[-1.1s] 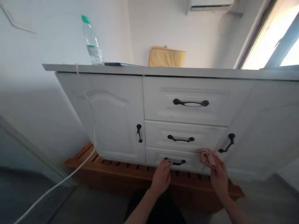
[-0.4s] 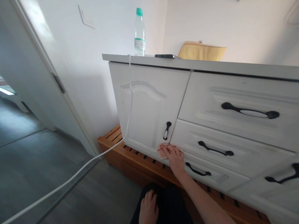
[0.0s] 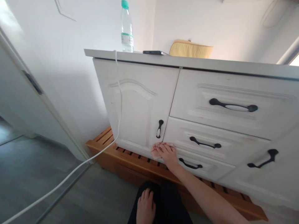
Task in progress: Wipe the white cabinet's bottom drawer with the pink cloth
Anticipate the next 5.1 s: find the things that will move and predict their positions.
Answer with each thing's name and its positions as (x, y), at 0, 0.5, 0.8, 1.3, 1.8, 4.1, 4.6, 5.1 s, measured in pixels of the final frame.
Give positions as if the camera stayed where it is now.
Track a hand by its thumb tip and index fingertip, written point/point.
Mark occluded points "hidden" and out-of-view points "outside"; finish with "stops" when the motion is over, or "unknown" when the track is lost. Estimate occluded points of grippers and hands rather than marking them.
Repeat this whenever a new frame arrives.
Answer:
pink patterned cloth: (157, 151) (197, 168) (221, 185) (207, 171) (200, 158) (207, 185) (217, 200) outside
right hand: (159, 153)/(156, 149) (205, 169)/(197, 163) (233, 190)/(222, 178) (212, 175)/(210, 168) (203, 165)/(201, 156) (210, 186)/(205, 185) unknown

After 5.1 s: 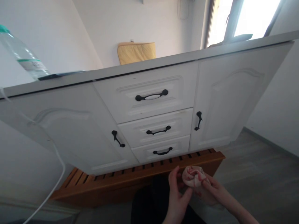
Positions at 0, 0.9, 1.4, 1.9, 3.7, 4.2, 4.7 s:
pink patterned cloth: (195, 180) (202, 194) (203, 195) (206, 200) (184, 171) (187, 178) (185, 176)
left hand: (190, 188)/(181, 171) (186, 182)/(189, 184) (194, 194)/(195, 186) (188, 184)/(189, 190) (191, 181)/(181, 167) (187, 175)/(184, 165) (182, 172)/(181, 169)
right hand: (201, 178)/(192, 173) (200, 182)/(190, 179) (197, 180)/(191, 183) unknown

